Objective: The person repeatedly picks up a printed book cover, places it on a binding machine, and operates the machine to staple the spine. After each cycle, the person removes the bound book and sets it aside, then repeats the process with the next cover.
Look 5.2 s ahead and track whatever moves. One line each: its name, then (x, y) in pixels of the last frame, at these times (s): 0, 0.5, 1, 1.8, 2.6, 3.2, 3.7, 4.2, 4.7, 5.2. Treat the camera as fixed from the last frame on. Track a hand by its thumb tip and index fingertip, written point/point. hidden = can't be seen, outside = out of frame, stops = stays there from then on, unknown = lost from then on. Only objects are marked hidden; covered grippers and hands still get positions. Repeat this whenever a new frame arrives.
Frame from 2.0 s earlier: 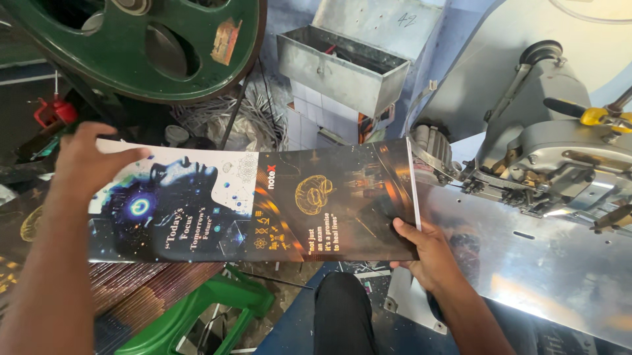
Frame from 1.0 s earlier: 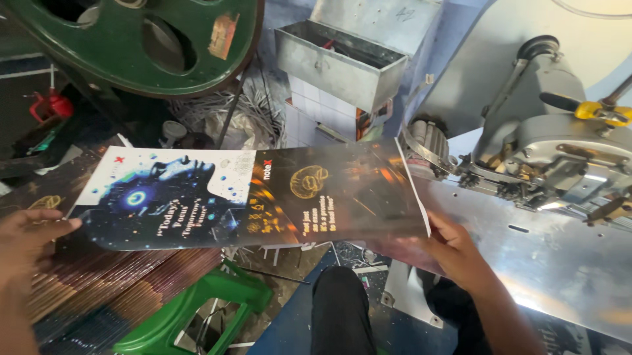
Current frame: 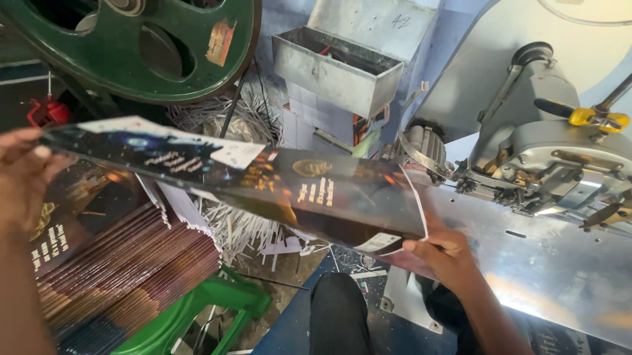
long printed noteX book with glossy cover: (252, 187) (276, 181) (321, 200) (362, 218) (384, 227) (388, 230) (406, 235) (430, 243) (440, 246) (470, 256)
left hand: (40, 155)/(35, 140) (129, 104)/(134, 91) (219, 126)/(220, 114) (268, 151)/(272, 141) (283, 156)/(287, 147) (286, 159)/(289, 149) (302, 163)/(301, 154) (321, 169)/(318, 157) (326, 171)/(322, 158) (352, 181)/(347, 167)
right hand: (412, 248)/(408, 243) (413, 211)/(405, 207) (448, 209)/(451, 220) (502, 223)/(511, 229) (526, 236)/(555, 220) (532, 240)/(547, 220) (557, 249)/(570, 228) (586, 259)/(599, 236) (594, 263)/(606, 240) outside

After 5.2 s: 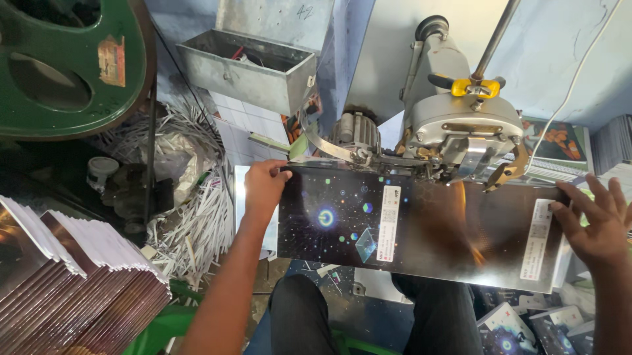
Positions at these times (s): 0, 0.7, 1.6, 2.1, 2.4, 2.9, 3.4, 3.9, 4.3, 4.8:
long printed noteX book with glossy cover: (413, 227) (422, 226) (466, 232) (494, 237) (508, 239) (520, 239) (557, 247) (568, 246) (576, 250) (617, 263)
left hand: (290, 175)/(283, 162) (297, 177)/(285, 162) (332, 201)/(331, 181) (356, 204)/(358, 183) (372, 207)/(377, 186) (381, 207)/(386, 188) (414, 212)/(421, 194) stops
right hand: (553, 210)/(563, 191) (539, 207)/(550, 194) (474, 203)/(491, 199) (460, 207)/(469, 184) (477, 207)/(488, 186) (485, 207)/(501, 189) (468, 213)/(474, 185) (473, 213)/(478, 185) (555, 239)/(539, 184) (603, 250)/(602, 202)

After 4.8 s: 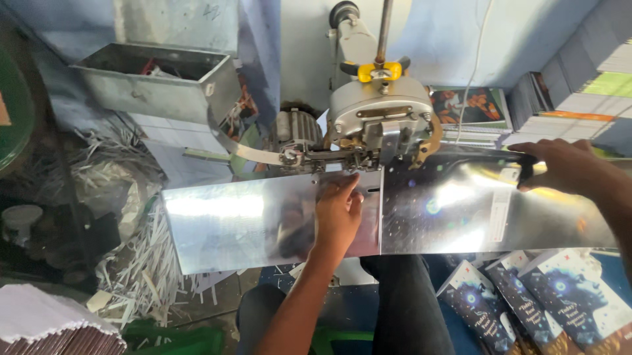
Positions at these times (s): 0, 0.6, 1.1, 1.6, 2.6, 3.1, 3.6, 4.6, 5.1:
long printed noteX book with glossy cover: (521, 202) outside outside (578, 334) (544, 312) (544, 312) (544, 312) hidden hidden
left hand: (357, 195)/(357, 175) (360, 200)/(358, 177) (357, 200)/(354, 177) (356, 201)/(353, 178) (358, 201)/(354, 176) (349, 210)/(342, 183) (283, 212)/(269, 185) outside outside
right hand: (521, 191)/(514, 149) (625, 302)/(631, 283) (605, 346)/(604, 328) (570, 310)/(576, 292) (540, 181)/(552, 157) (433, 191)/(429, 173) (336, 203)/(325, 184) (233, 201)/(226, 170) (232, 200)/(227, 169)

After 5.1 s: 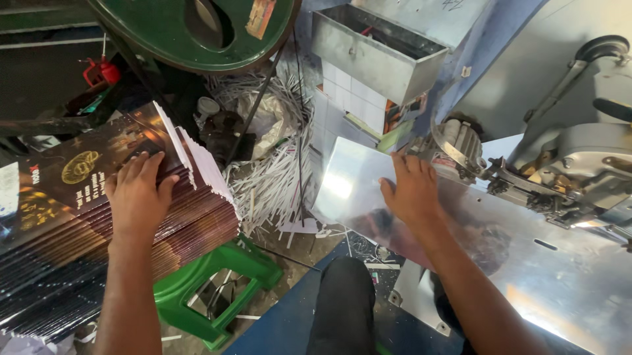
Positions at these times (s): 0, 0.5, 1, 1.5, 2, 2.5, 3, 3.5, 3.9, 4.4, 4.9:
long printed noteX book with glossy cover: (44, 192) (52, 204) (115, 200) (158, 187) (171, 184) (172, 183) (213, 176) (259, 171) (256, 173) (257, 176) (253, 167)
left hand: (173, 177)/(156, 155) (180, 184)/(176, 169) (248, 201)/(253, 181) (267, 176)/(256, 162) (227, 140)/(212, 133) (223, 134)/(205, 126) (232, 138)/(214, 137) (182, 141)/(143, 119) (136, 137)/(105, 110) (102, 198)/(91, 191) (72, 191)/(67, 188)
right hand: (382, 181)/(394, 153) (384, 182)/(397, 153) (278, 166)/(274, 176) (302, 166)/(296, 158) (312, 167)/(306, 160) (310, 178)/(310, 159) (358, 189)/(354, 193) (401, 194)/(394, 193) (396, 192)/(390, 192) (397, 193)/(389, 182) (416, 203)/(411, 193)

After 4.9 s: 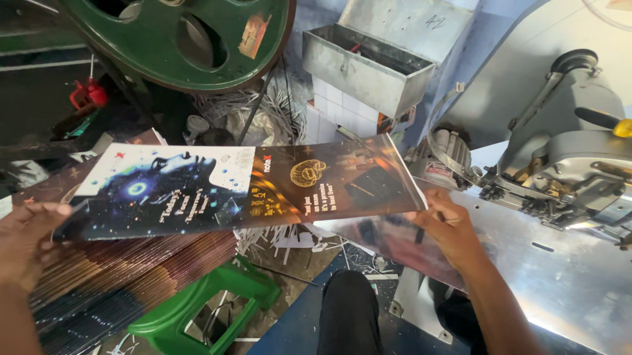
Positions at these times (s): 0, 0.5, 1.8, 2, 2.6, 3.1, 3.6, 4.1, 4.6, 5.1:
long printed noteX book with glossy cover: (249, 187) (251, 181) (344, 196) (361, 207) (384, 220) (403, 227) (407, 231) (411, 233) (454, 249) (464, 255)
left hand: (63, 219)/(57, 215) (55, 178)/(36, 161) (250, 118)/(252, 105) (271, 130)/(271, 116) (291, 149)/(293, 137) (305, 155)/(307, 143) (309, 158)/(311, 145) (315, 157)/(313, 146) (346, 172)/(341, 158) (355, 176)/(350, 162)
right hand: (412, 216)/(407, 207) (421, 225)/(417, 214) (477, 221)/(484, 228) (496, 227)/(510, 244) (534, 236)/(543, 252) (559, 251)/(592, 231) (564, 258)/(578, 236) (572, 261)/(582, 237) (629, 278)/outside outside

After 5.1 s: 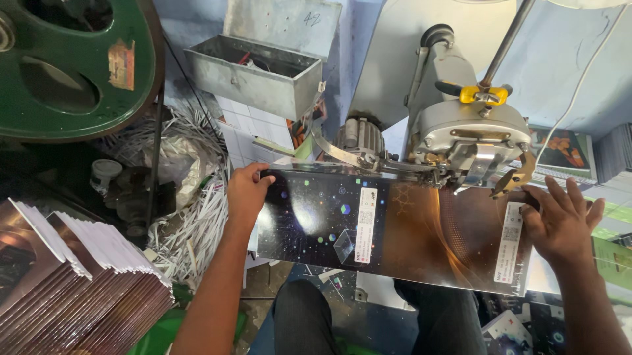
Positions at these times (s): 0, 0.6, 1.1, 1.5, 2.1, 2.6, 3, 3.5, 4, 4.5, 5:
long printed noteX book with glossy cover: (387, 229) (418, 231) (425, 230) (458, 235) (470, 237) (497, 241) (505, 243) (546, 250) (563, 248) (568, 253) (604, 266)
left hand: (273, 180)/(265, 167) (299, 183)/(292, 168) (304, 181)/(289, 169) (331, 197)/(327, 182) (341, 205)/(341, 184) (367, 209)/(370, 186) (374, 211)/(380, 189) (409, 214)/(414, 194) (426, 217)/(429, 197) (425, 220)/(428, 198) (461, 243)/(457, 228)
right hand: (526, 211)/(529, 190) (560, 211)/(565, 194) (540, 202)/(549, 196) (478, 200)/(490, 191) (471, 204)/(477, 189) (479, 206)/(481, 185) (480, 207)/(485, 192) (467, 214)/(475, 189) (483, 217)/(488, 188) (551, 241)/(540, 187) (592, 252)/(593, 209)

